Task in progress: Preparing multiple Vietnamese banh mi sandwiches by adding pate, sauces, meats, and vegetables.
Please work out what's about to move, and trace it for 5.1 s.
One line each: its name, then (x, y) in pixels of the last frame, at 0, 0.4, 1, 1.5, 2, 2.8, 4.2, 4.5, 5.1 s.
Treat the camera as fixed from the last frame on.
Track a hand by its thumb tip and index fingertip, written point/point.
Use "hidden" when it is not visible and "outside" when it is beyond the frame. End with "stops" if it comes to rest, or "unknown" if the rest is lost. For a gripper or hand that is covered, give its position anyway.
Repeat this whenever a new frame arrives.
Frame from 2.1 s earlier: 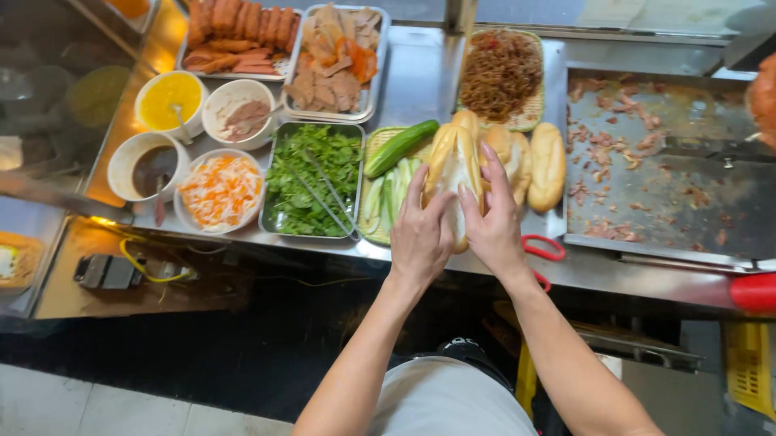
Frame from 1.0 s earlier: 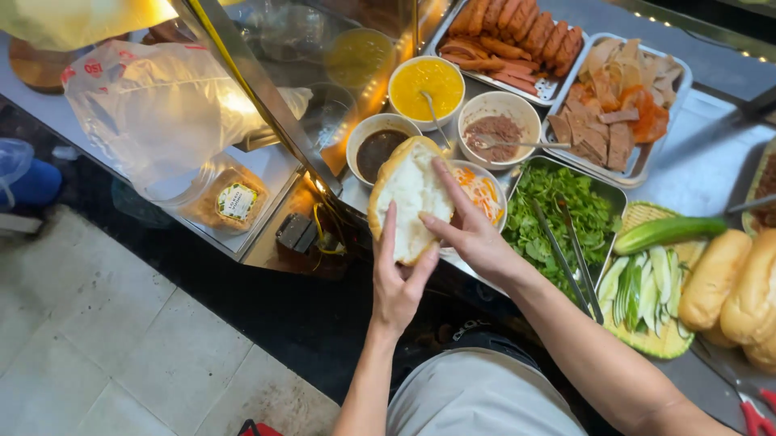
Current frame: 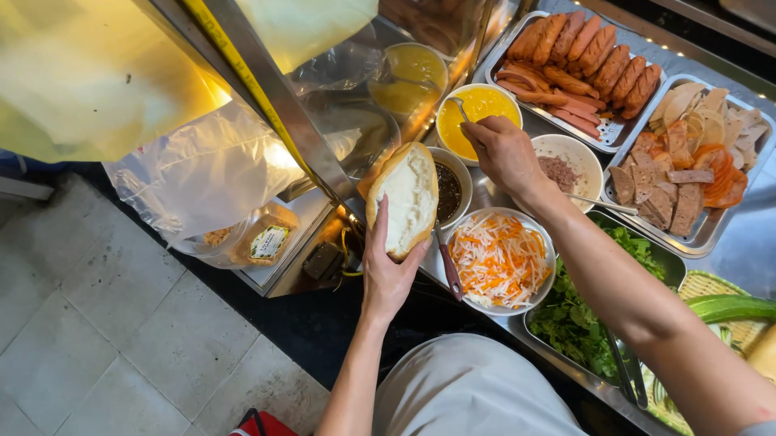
split baguette roll: (404, 200) (398, 196) (405, 190) (429, 157) (424, 159) (444, 174) (497, 183) (506, 154) (514, 179)
metal butter spoon: (463, 113) (474, 142) (488, 143) (474, 204) (463, 206) (474, 143) stops
metal pate spoon: (597, 202) (597, 202) (597, 202) (597, 202) (597, 202) (565, 189) (595, 198) (547, 228) (607, 171)
left hand: (426, 243)/(382, 194) (420, 237)/(377, 191) (427, 231)/(382, 182) (442, 210)/(405, 147) (435, 214)/(398, 154) (457, 227)/(418, 165) (502, 230)/(474, 160) (512, 215)/(476, 138) (507, 244)/(487, 166)
right hand: (469, 138)/(463, 127) (486, 159)/(481, 151) (525, 138)/(509, 140) (505, 234)/(491, 224) (494, 247)/(480, 230) (583, 195)/(602, 174) (644, 214)/(621, 207) (563, 270)/(556, 255) (636, 180)/(621, 177)

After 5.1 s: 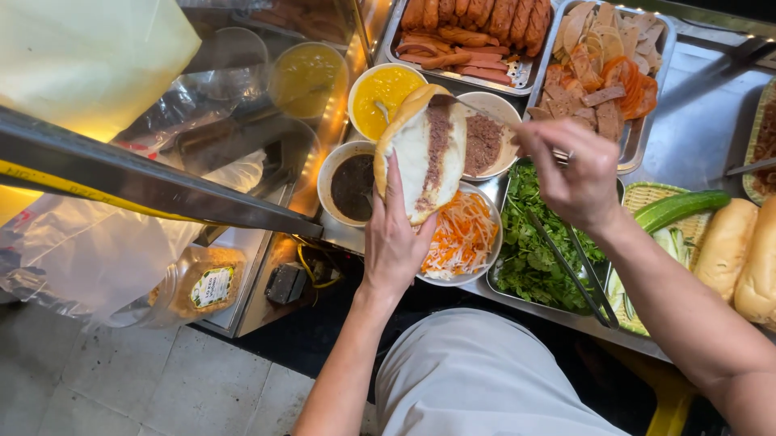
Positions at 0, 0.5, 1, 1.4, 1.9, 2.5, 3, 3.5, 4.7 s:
split baguette roll: (422, 154) (395, 137) (538, 180) (732, 303) outside outside outside outside (741, 218)
metal pate spoon: (500, 122) (543, 209) hidden hidden hidden hidden hidden (509, 149) (509, 149)
left hand: (439, 217)/(389, 151) (427, 201)/(356, 138) (547, 256)/(513, 172) (701, 367)/(728, 288) outside outside outside outside outside/(745, 208)
right hand: (532, 121)/(520, 122) (549, 235)/(542, 228) (635, 194)/(647, 169) outside outside outside outside outside outside

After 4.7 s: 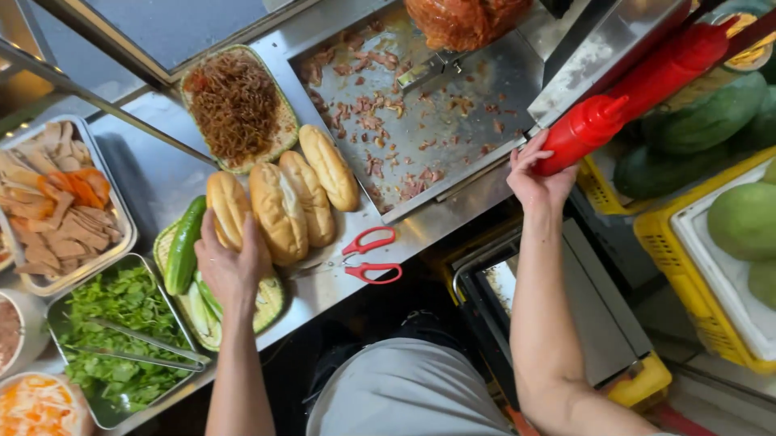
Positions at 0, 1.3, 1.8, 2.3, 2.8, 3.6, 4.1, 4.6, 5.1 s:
split baguette roll: (228, 211) (242, 236) stops
split baguette roll: (278, 213) outside outside outside outside outside outside outside outside
left hand: (250, 222)/(204, 214) outside outside outside outside outside outside outside outside
right hand: (581, 144)/(518, 139) outside outside outside outside outside outside outside outside

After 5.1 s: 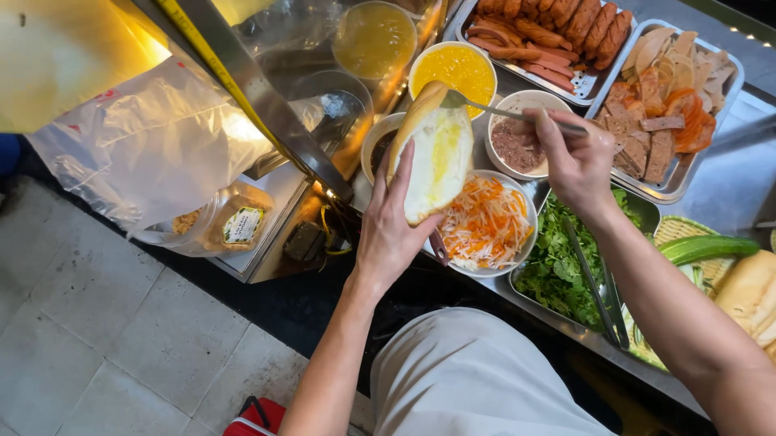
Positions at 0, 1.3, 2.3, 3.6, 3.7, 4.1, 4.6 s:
split baguette roll: (432, 153) (443, 156) (487, 133) (549, 183) (577, 195) (765, 337) outside
metal butter spoon: (500, 113) (459, 100) (459, 100) (459, 100) (459, 100) hidden hidden
metal pate spoon: hidden (551, 154) (524, 163) (575, 164) (576, 162) (580, 156) (580, 156)
left hand: (441, 219)/(402, 137) (453, 212)/(418, 144) (496, 190)/(458, 111) (542, 253)/(521, 168) (559, 260)/(552, 172) (701, 382)/(756, 300) outside
right hand: (537, 126)/(522, 126) (559, 150)/(559, 148) (540, 203)/(539, 186) (589, 168)/(598, 148) (622, 188)/(638, 169) outside outside

